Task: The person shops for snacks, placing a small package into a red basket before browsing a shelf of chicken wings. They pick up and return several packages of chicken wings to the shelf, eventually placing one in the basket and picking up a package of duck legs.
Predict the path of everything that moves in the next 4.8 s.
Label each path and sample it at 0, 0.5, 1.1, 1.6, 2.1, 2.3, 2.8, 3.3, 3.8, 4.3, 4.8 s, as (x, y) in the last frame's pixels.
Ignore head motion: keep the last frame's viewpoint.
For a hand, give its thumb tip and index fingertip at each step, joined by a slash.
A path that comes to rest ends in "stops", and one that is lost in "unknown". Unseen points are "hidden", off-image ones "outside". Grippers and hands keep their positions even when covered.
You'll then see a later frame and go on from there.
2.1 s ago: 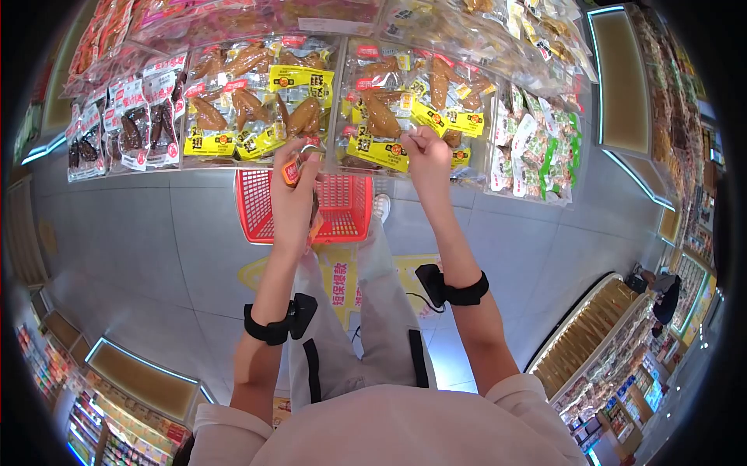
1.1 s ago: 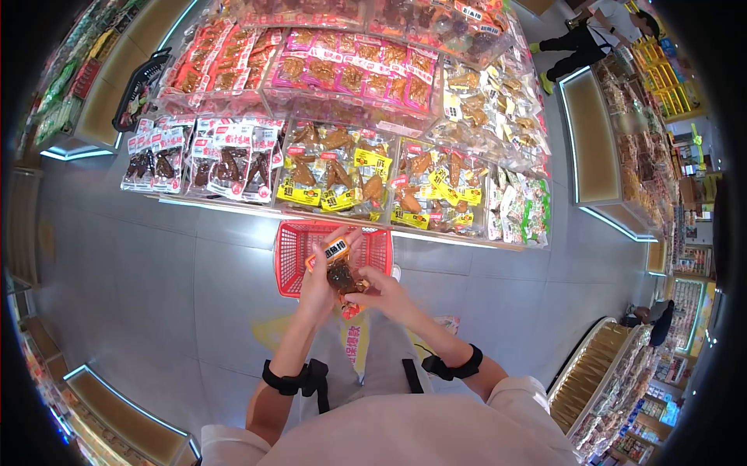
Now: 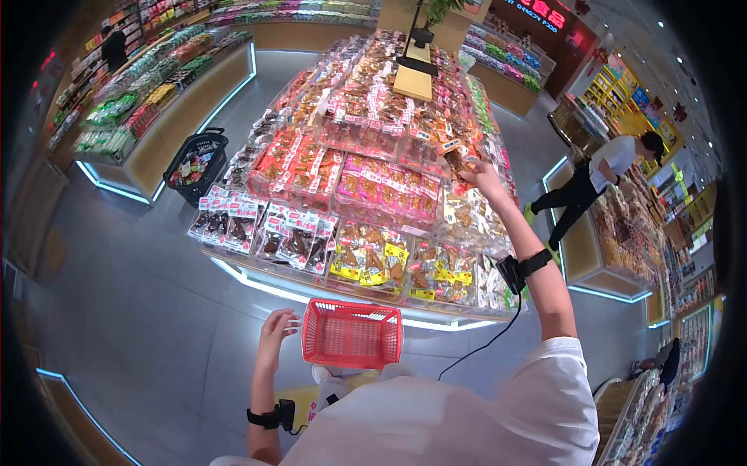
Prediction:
orange-trimmed packet of dark meat snack: (458, 164) (465, 126) (453, 115) (445, 118) (447, 118) (451, 122) hidden hidden hidden hidden hidden
left hand: (287, 315)/(294, 312) (404, 249)/(404, 249) (392, 249)/(393, 250) (386, 261)/(386, 262) (324, 249)/(325, 247) (310, 272)/(314, 265) outside (238, 429)/(251, 412) (317, 345)/(315, 346) (307, 339)/(297, 334) (319, 339)/(319, 345)
right hand: (460, 174)/(464, 168) (464, 127)/(461, 122) (453, 119)/(451, 112) (441, 122)/(442, 120) (440, 120)/(444, 116) (453, 156)/(452, 152) (455, 319)/(453, 316) (413, 336)/(411, 333) (396, 364)/(397, 364) (393, 345)/(401, 344) (388, 346)/(387, 353)

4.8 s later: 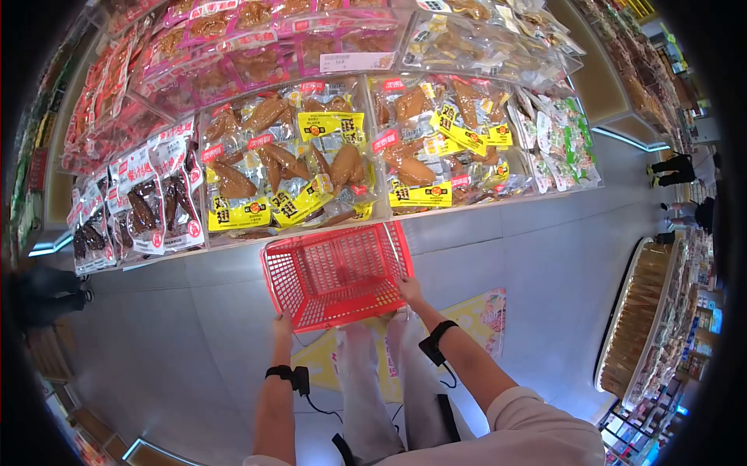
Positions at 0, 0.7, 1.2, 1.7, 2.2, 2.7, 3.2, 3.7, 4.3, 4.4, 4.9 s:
red plastic shopping basket: (338, 276) (398, 323) (421, 325) (402, 318) (353, 311) (366, 332) (446, 397) (488, 396) (507, 402) (509, 402) (512, 382)
left hand: (289, 307)/(291, 315) (412, 352)/(416, 357) (470, 364)/(474, 372) (418, 367)/(413, 381) (373, 353)/(365, 365) (380, 392)/(375, 401) outside outside unknown
right hand: (394, 277)/(395, 287) (395, 373)/(395, 364) (459, 396)/(456, 385) unknown

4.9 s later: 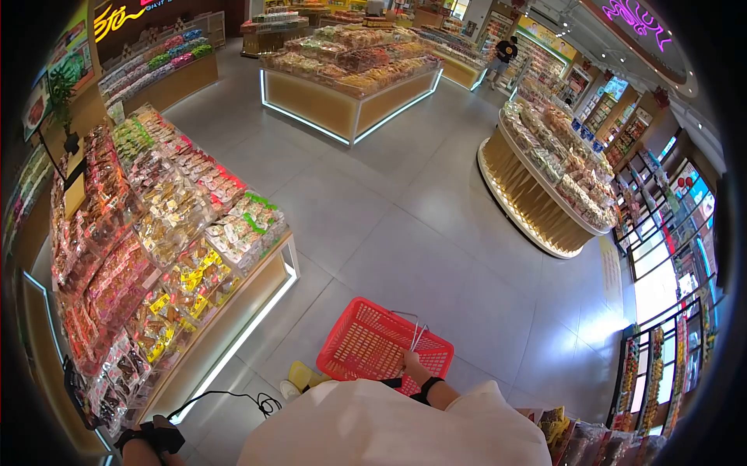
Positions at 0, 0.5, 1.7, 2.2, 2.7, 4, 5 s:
red plastic shopping basket: (383, 347) (375, 352) (371, 368) hidden hidden (364, 344) (392, 330)
right hand: (400, 350)/(404, 356) (391, 354)/(394, 360) (387, 366)/(387, 373) unknown

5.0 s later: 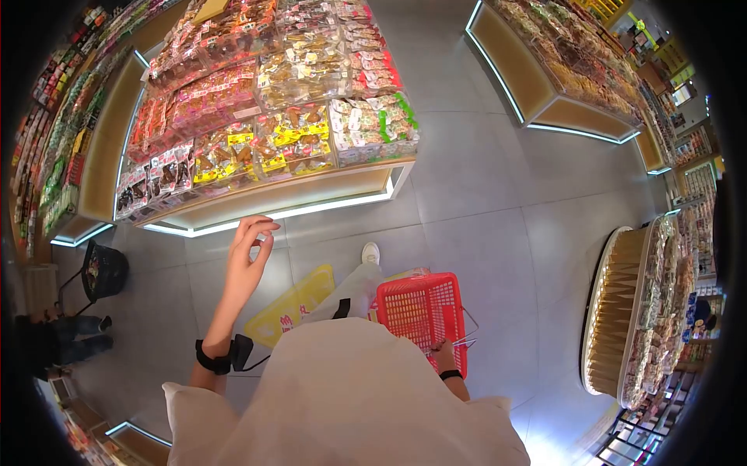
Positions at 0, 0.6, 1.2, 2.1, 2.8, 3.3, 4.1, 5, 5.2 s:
red plastic shopping basket: (421, 322) (475, 272) (495, 183) (481, 146) (474, 146) (476, 128) (466, 90) (435, 46) (429, 45)
left hand: (272, 238)/(279, 228) (387, 142)/(392, 139) (391, 141)/(386, 135) (380, 136)/(360, 123) (308, 72)/(308, 78) (312, 78)/(304, 82) (412, 60)/(408, 61) (345, 30)/(339, 31) (343, 40)/(339, 42)
right hand: (443, 337)/(444, 344) (499, 285)/(500, 292) (516, 188)/(520, 193) (500, 151)/(506, 155) (495, 150)/(500, 153) (495, 129)/(500, 133) (477, 77)/(482, 78) (449, 32)/(451, 31) (443, 32)/(444, 31)

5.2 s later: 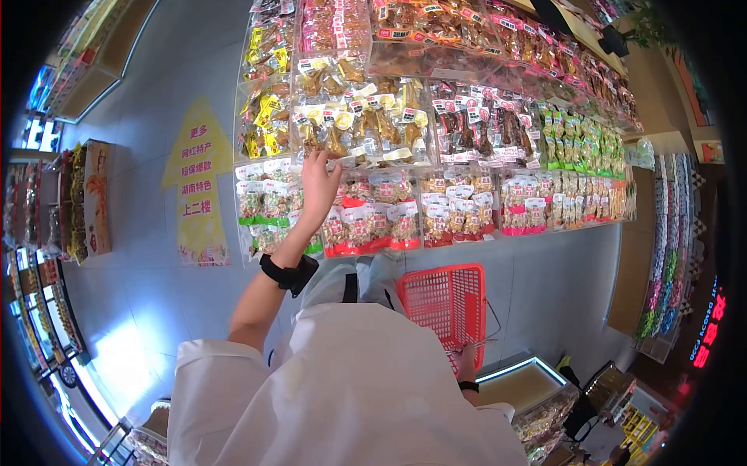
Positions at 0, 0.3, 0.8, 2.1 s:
red plastic shopping basket: (445, 315) (456, 308) (463, 297) (462, 294)
clear and pale yellow duck leg packet: (364, 128) (364, 128) (364, 128) (354, 115)
left hand: (339, 165)/(336, 158) (357, 166)/(353, 159) (375, 156)/(361, 153) (344, 132)/(338, 134)
right hand: (465, 341)/(465, 343) (477, 333)/(478, 336) (483, 325)/(484, 328) (483, 317)/(484, 321)

